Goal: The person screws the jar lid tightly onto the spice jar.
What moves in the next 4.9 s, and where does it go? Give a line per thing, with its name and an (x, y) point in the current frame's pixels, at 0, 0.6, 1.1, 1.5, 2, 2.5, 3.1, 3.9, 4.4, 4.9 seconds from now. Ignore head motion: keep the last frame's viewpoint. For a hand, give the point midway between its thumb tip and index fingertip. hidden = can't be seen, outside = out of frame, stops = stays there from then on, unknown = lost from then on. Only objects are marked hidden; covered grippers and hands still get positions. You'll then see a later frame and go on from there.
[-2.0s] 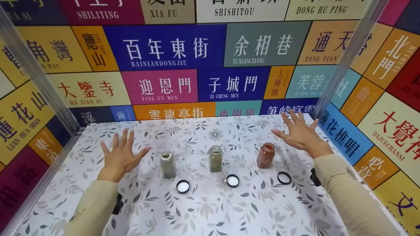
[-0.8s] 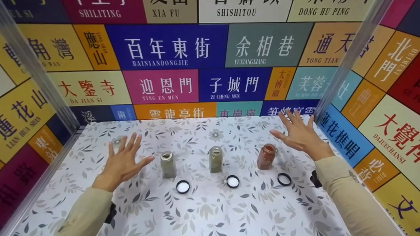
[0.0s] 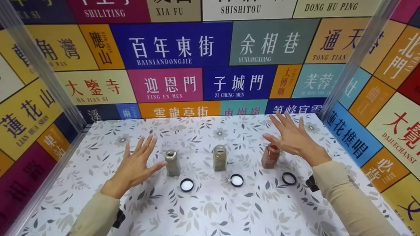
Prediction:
left hand: (165, 147) (169, 150) (169, 151) (169, 151) (170, 153) (172, 154) (174, 156) stops
right hand: (271, 122) (258, 123) (245, 127) (237, 130) (223, 135) (212, 142) (199, 156) (192, 173) (191, 181) (191, 183)

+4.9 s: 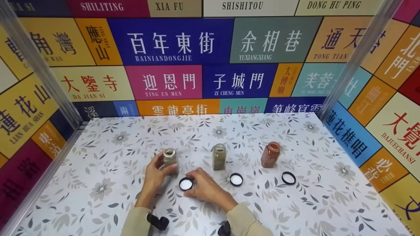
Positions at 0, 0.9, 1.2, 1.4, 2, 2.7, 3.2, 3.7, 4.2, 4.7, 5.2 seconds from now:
black jar lid with white liner: (186, 184) (188, 179) (189, 176) (187, 172) (187, 163) (182, 156) (178, 153) (172, 151) (169, 151) stops
right hand: (190, 182) (192, 178) (190, 172) (189, 169) (189, 160) (184, 153) (182, 149) (176, 147) (173, 147) stops

